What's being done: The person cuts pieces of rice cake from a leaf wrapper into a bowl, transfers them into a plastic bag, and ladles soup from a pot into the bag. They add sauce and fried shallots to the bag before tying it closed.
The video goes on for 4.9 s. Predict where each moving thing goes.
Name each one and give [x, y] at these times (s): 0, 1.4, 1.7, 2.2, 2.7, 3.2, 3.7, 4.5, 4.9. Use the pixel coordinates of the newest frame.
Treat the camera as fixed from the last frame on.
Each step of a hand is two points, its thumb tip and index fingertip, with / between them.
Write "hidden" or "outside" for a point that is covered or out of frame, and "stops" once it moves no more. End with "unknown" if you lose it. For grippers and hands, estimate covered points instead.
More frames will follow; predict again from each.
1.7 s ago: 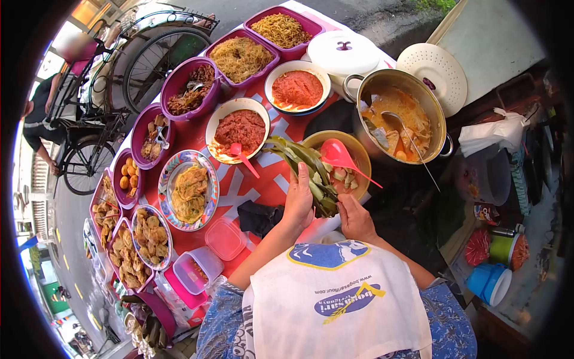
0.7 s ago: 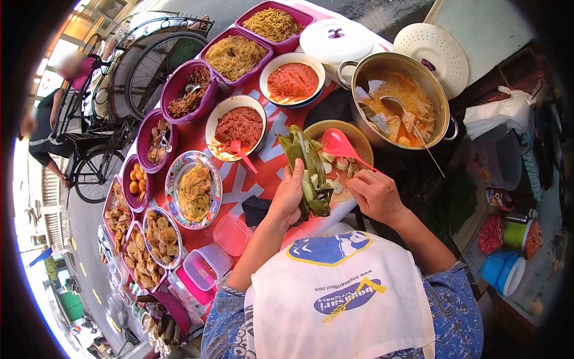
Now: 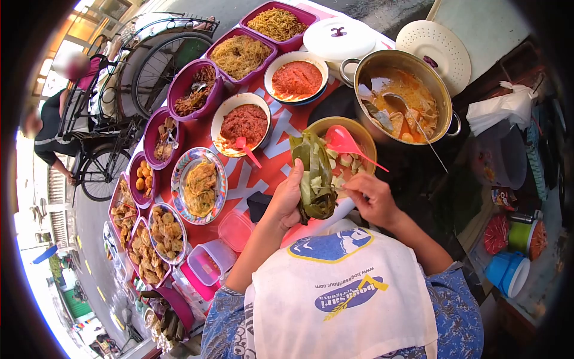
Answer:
banana-leaf rice cake wrapper: [315, 175] [324, 176] [292, 160] [321, 165] [324, 179] [325, 175] [319, 170] stops
small knife with orange handle: hidden [334, 153] [368, 162] [362, 155] [349, 149] hidden hidden [333, 178] [330, 178]
left hand: [297, 157]/[322, 162] [317, 171]/[328, 169] [276, 156]/[297, 152] [306, 158]/[321, 158] [314, 180]/[320, 170] [323, 180]/[324, 171] [320, 173]/[321, 160] [320, 173]/[320, 152] [321, 184]/[320, 154]
right hand: [348, 191]/[346, 187] [336, 165]/[340, 158] [347, 174]/[342, 170] [353, 162]/[355, 151] [349, 156]/[351, 157] [344, 188]/[347, 185] [341, 178]/[346, 178] [338, 183]/[342, 180] [335, 188]/[341, 183]

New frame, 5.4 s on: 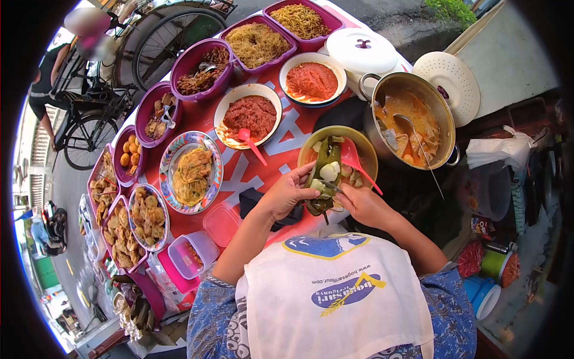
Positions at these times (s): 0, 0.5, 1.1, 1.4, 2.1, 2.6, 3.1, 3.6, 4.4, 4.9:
banana-leaf rice cake wrapper: [323, 175] [321, 177] [310, 190] [305, 196] [369, 263] hidden hidden hidden hidden hidden
banana-leaf rice cake wrapper: hidden hidden hidden hidden hidden hidden [140, 318] [144, 288] [180, 258] [288, 231]
small knife with orange handle: [331, 187] [329, 198] hidden hidden [399, 203] [343, 228] [269, 199] [274, 198] [213, 232] [282, 223]
black cloth: [253, 203] [253, 203] [253, 203] [253, 203] [253, 203] [264, 208] [256, 209] stops
left hand: [319, 191]/[320, 161] [321, 201]/[324, 166] [303, 208]/[314, 164] [291, 210]/[306, 165] [374, 251]/[378, 227] [280, 219]/[265, 207] [187, 276]/[188, 271] [148, 292]/[146, 299] [174, 248]/[181, 225] [256, 205]/[273, 193]
right hand: [340, 195]/[345, 194] [334, 202]/[338, 198] [362, 195]/[356, 167] [362, 195]/[349, 169] [399, 218]/[395, 199] [340, 246]/[330, 228] [273, 215]/[271, 205] [279, 213]/[277, 203] [215, 251]/[222, 241] [331, 242]/[335, 231]

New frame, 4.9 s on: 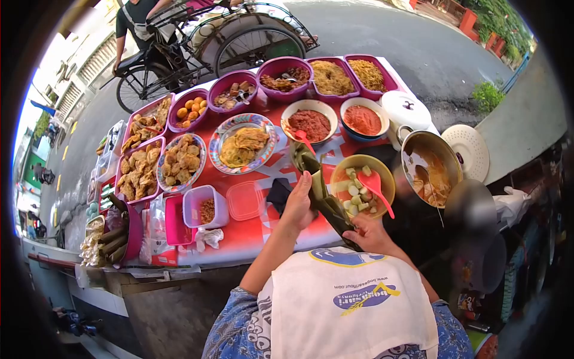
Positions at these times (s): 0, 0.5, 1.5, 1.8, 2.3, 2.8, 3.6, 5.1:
banana-leaf rice cake wrapper: [321, 193] [318, 190] [328, 188] [337, 183] [343, 184] [339, 185] [343, 181] [297, 171]
small knife with orange handle: [319, 191] [363, 206] [361, 177] [356, 190] [347, 210] [358, 193] [361, 194] hidden
left hand: [303, 168]/[317, 168] [302, 175]/[317, 177] [328, 179]/[331, 183] [342, 179]/[341, 184] [348, 184]/[347, 184] [348, 179]/[349, 181] [353, 175]/[354, 178] [305, 166]/[291, 162]
right hand: [345, 228]/[350, 222] [354, 215]/[352, 214] [362, 180]/[360, 186] [356, 197]/[358, 195] [349, 205]/[354, 207] [363, 193]/[364, 196] [360, 194]/[360, 199] [374, 193]/[373, 184]

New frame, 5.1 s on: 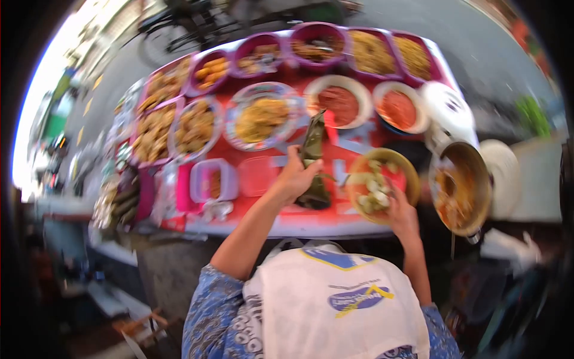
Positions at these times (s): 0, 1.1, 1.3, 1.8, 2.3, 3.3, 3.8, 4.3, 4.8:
banana-leaf rice cake wrapper: [312, 163] [128, 200] [128, 200] [128, 200] [128, 200] [128, 200] hidden hidden hidden
clear plastic bag: hidden hidden hidden [169, 199] [169, 200] [142, 185] [181, 172] [262, 163] [308, 205]
left hand: [322, 159]/[308, 150] [119, 191]/[113, 195] [181, 191]/[176, 183] [291, 194]/[290, 187] [171, 203]/[170, 202] [124, 190]/[127, 190] [162, 156]/[171, 154] [238, 138]/[249, 139] [292, 184]/[304, 190]
right hand: [393, 198]/[395, 187] [314, 189]/[322, 167] [290, 192]/[289, 168] [305, 197]/[303, 188] [259, 177]/[255, 166] [159, 176]/[158, 171] [184, 174]/[188, 165] [288, 191]/[291, 181] [325, 202]/[320, 193]

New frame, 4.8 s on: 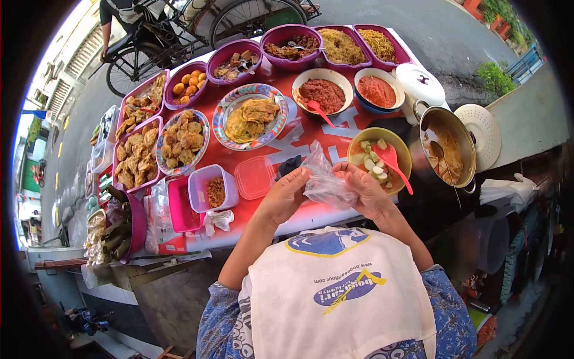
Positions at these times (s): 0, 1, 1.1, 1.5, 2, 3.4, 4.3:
clear plastic bag: [326, 182] [346, 175] [349, 172] [338, 178] [330, 169] [349, 161] [343, 157]
large pink plastic spoon: [390, 159] [390, 159] [390, 159] [389, 153] [398, 163] [378, 160] [389, 137]
left hand: [306, 165]/[318, 170] [325, 176]/[327, 164] [338, 186]/[337, 175] [328, 184]/[316, 169] [319, 164]/[318, 153] [352, 163]/[358, 143] [338, 168]/[343, 142]
right hand: [345, 172]/[336, 168] [363, 176]/[365, 159] [369, 176]/[371, 162] [404, 170]/[405, 160] [410, 170]/[413, 171] [402, 165]/[399, 161] [406, 144]/[407, 145]

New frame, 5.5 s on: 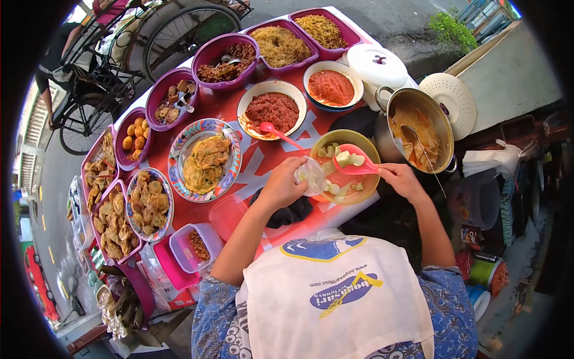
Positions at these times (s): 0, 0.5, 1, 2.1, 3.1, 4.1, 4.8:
clear plastic bag: [310, 177] [306, 177] [302, 177] stops
large pink plastic spoon: [357, 162] [314, 189] [336, 150] [341, 168] [332, 189] [328, 168] [359, 162]
left hand: [306, 182]/[305, 159] [305, 185]/[309, 160] [295, 184]/[295, 159] [293, 182]/[294, 156] stops
right hand: [379, 167]/[375, 162] [330, 180]/[335, 178] [354, 148]/[353, 144] [364, 173]/[359, 170] [352, 186]/[356, 187] [349, 175]/[347, 171] [375, 168]/[377, 164]

